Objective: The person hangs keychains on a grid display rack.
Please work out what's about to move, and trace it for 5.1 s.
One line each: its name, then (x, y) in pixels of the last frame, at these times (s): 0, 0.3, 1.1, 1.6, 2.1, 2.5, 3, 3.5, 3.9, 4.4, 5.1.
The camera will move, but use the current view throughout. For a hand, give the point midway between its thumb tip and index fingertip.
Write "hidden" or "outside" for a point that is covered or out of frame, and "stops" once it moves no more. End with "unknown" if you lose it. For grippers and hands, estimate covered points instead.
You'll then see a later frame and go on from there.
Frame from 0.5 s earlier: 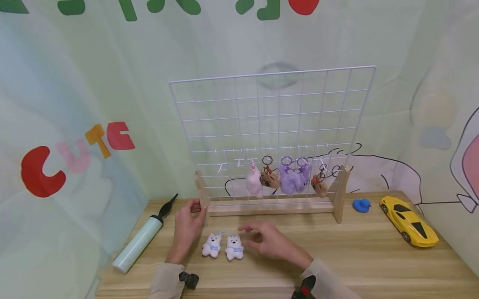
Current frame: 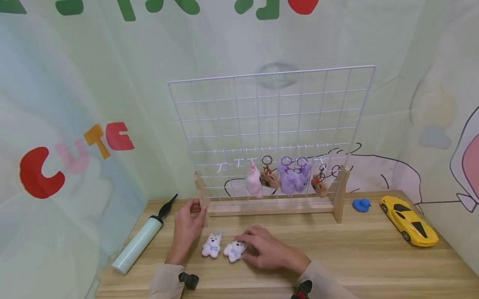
white plush bear keychain: (235, 251) (236, 246) (236, 240) (235, 247) (246, 230) (237, 210) (240, 182) (239, 181) (237, 183) (241, 182) (241, 180)
right hand: (230, 245) (235, 246) (234, 243) (234, 238) (233, 219) (226, 198) (230, 168) (228, 167) (228, 165) (231, 166) (287, 196)

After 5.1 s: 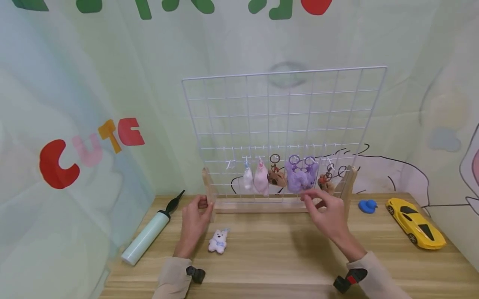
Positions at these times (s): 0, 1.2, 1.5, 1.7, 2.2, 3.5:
white plush bear keychain: (219, 242) (219, 242) (219, 242) (221, 246) (219, 248) (234, 194)
left hand: (203, 200) (205, 215) (219, 225) (220, 228) (218, 229) (216, 183)
right hand: (294, 194) (334, 199) stops

